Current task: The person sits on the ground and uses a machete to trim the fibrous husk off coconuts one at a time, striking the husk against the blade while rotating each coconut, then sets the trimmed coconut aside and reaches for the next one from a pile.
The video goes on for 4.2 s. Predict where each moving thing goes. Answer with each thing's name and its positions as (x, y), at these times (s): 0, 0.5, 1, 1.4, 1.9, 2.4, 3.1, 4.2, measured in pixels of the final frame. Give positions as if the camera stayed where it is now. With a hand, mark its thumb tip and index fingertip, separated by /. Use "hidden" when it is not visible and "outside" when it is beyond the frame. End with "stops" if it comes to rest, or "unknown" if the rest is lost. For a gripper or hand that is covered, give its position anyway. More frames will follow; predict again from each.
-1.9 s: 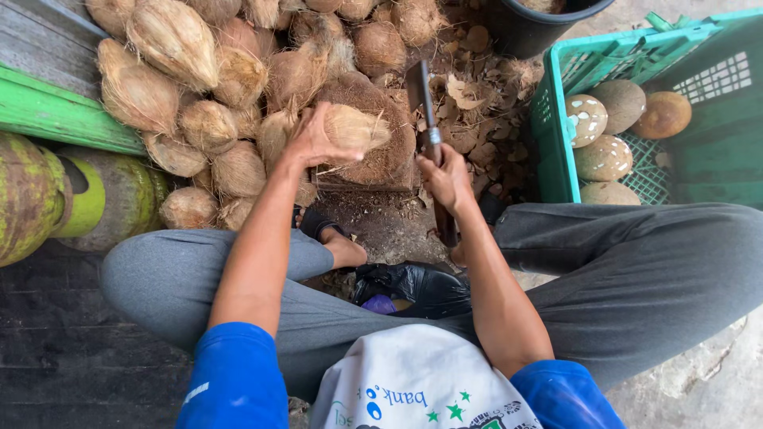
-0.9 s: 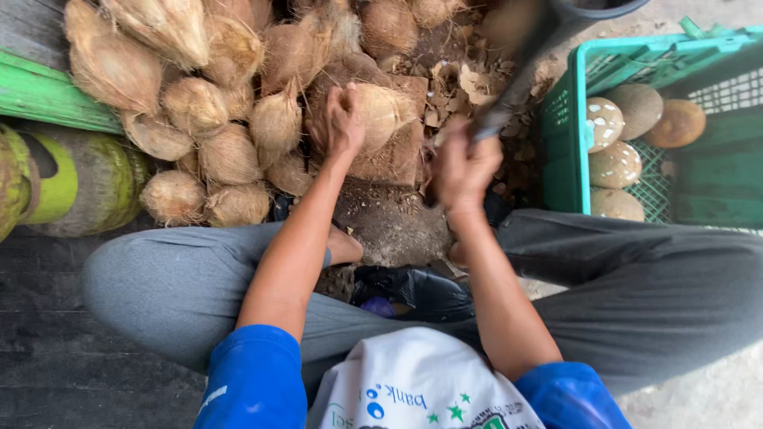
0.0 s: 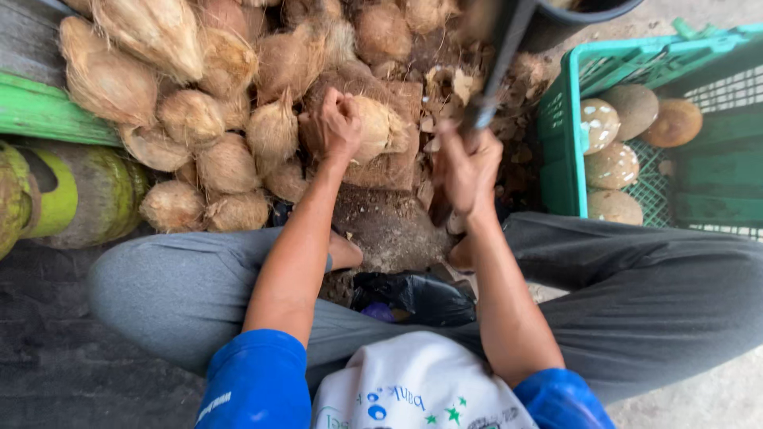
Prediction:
brown fibrous coconut: (364, 127) (354, 137) (355, 135) (355, 131) (347, 125) stops
wooden-handled machete: (480, 113) (464, 122) (444, 132) (437, 123) (442, 111) (442, 123) (424, 144) (424, 144)
strip of coconut husk: hidden hidden hidden hidden hidden hidden (372, 116) (375, 149)
left hand: (346, 89)/(344, 104) (341, 114)/(331, 117) (352, 115)/(340, 101) (352, 105)/(339, 110) (328, 91)/(329, 117) (374, 118)/(330, 91) (364, 122)/(357, 96) (379, 112)/(354, 87)
right hand: (445, 141)/(444, 161) (430, 147)/(432, 170) (419, 152)/(421, 172) (416, 150)/(425, 168) (417, 143)/(426, 168) (425, 149)/(431, 159) (368, 154)/(368, 99) (378, 150)/(382, 153)

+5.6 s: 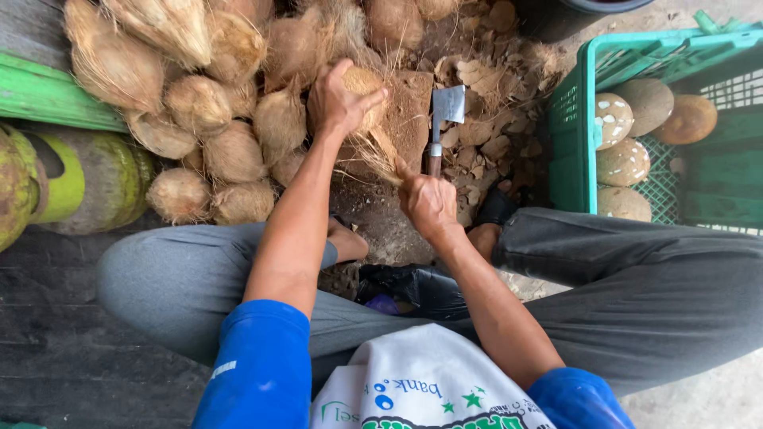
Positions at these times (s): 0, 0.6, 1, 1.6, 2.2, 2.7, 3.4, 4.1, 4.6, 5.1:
brown fibrous coconut: (356, 100) (355, 105) (362, 123) (363, 126) (364, 125) (365, 127) (359, 126) stops
wooden-handled machete: (434, 149) (434, 149) (435, 150) (504, 103) (433, 145) (439, 138) (421, 152) (469, 136) (466, 154) (466, 154)
strip of coconut husk: (385, 156) (411, 152) (435, 88) (435, 88) (435, 88) (435, 88) (435, 88) (435, 88) (436, 63) hidden
left hand: (382, 94)/(348, 64) (373, 88)/(337, 79) (369, 95)/(328, 92) (360, 94)/(332, 98) (363, 88)/(352, 93) (364, 91)/(351, 99) (354, 94)/(349, 100) (335, 94)/(342, 98) stops
right hand: (404, 186)/(398, 161) (433, 169)/(435, 139) (414, 178)/(441, 162) (484, 118)/(487, 112) (424, 160)/(431, 174) (422, 161)/(433, 179) (402, 167)/(412, 184) (454, 142)/(499, 117) (447, 84)/(437, 84) (557, 27)/(583, 22)

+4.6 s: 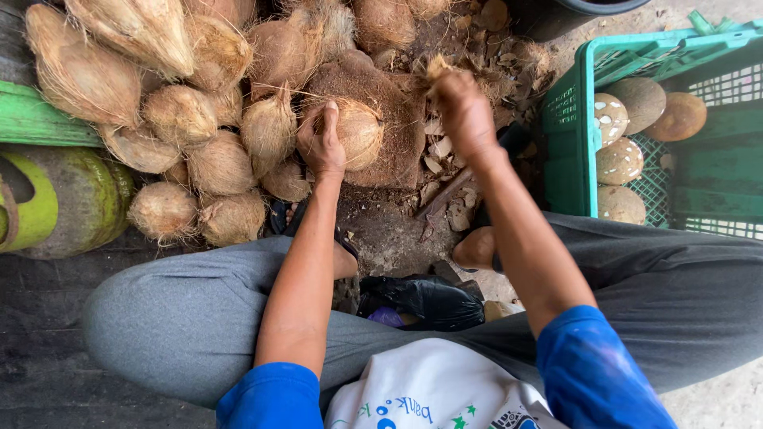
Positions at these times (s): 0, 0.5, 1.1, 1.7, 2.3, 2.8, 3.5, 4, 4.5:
brown fibrous coconut: (349, 133) (350, 134) (348, 134) (364, 129) stops
wooden-handled machete: (463, 174) (463, 174) (483, 159) (505, 145) (464, 158) (423, 173) (432, 170) (425, 163) (437, 161)
left hand: (327, 106)/(332, 107) (328, 108)/(331, 109) (329, 105)/(328, 108) (356, 91)/(343, 107) (345, 90)/(348, 106) (348, 89)/(340, 108) (343, 89)/(347, 111) (347, 88)/(354, 105) (349, 92)/(345, 112)
right hand: (442, 89)/(431, 89) (555, 32)/(580, 26) (468, 153)/(490, 157) (477, 151)/(481, 151) (429, 170)/(432, 171) (414, 173)/(418, 177) (413, 173)/(420, 180) (410, 171)/(422, 189) (414, 170)/(422, 187)

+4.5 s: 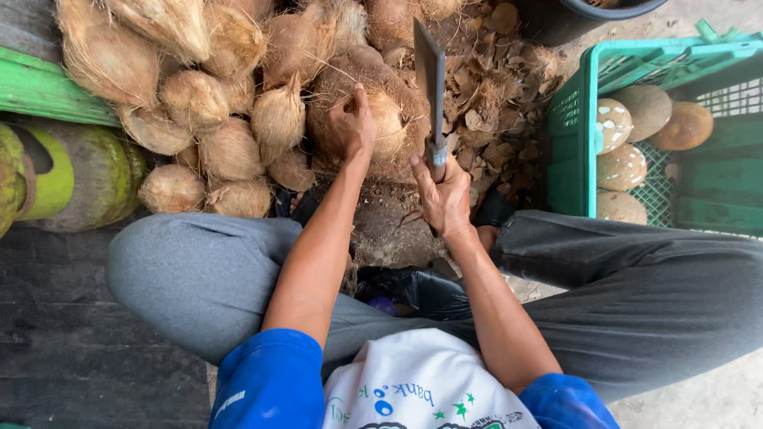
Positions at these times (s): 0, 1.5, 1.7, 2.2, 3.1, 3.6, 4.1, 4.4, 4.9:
wooden-handled machete: (438, 154) (431, 149) (444, 151) (442, 147) (429, 150) (429, 157) (442, 148) (420, 158) (439, 143)
left hand: (358, 87)/(354, 107) (352, 86)/(342, 101) (352, 88)/(346, 104) (351, 88)/(343, 103) (379, 121)/(341, 101) (358, 77)/(364, 101) (357, 81)/(364, 102) (358, 85)/(365, 103) (366, 90)/(369, 108)

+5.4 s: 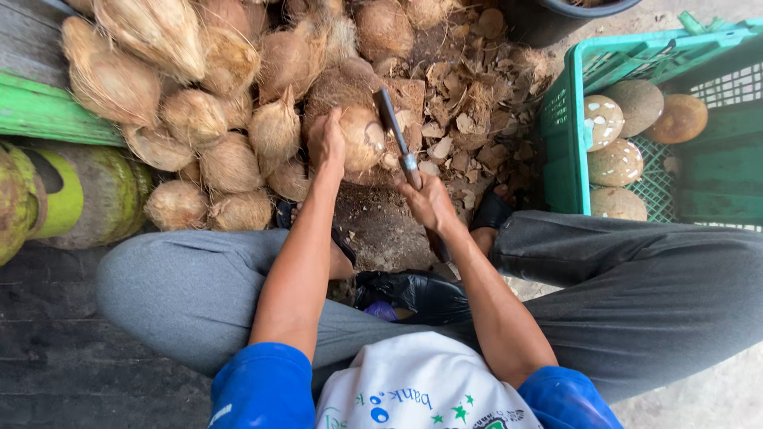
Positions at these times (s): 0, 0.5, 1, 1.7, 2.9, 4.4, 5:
wooden-handled machete: (409, 163) (444, 147) (407, 166) (407, 165) (433, 145) (424, 156) (423, 154)
left hand: (337, 108)/(337, 118) (345, 94)/(353, 116) (347, 101)/(355, 116) (348, 100)/(353, 118) (343, 91)/(346, 107) (351, 98)/(353, 110) (353, 100)/(356, 113)
right hand: (398, 182)/(412, 197) (411, 159)/(417, 176) (396, 169)/(407, 185) (396, 173)/(404, 187) (414, 158)/(422, 177) (403, 165)/(417, 186) (403, 168)/(411, 186)

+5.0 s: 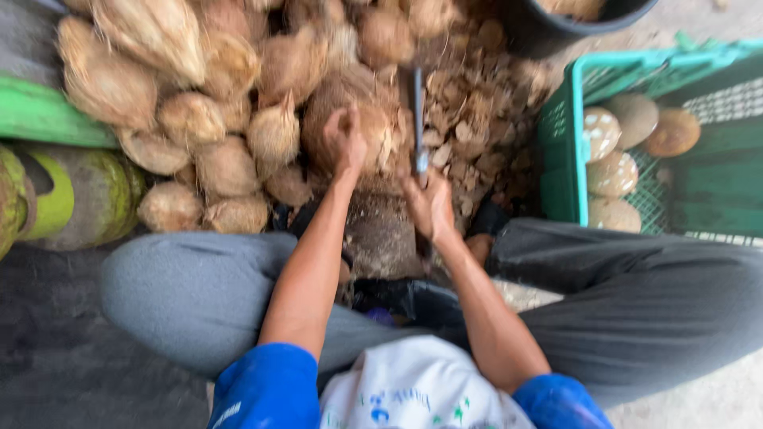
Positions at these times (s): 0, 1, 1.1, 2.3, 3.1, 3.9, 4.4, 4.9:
wooden-handled machete: (421, 162) (432, 163) (413, 172) (411, 167) (431, 160) (412, 164) (432, 159) (444, 158)

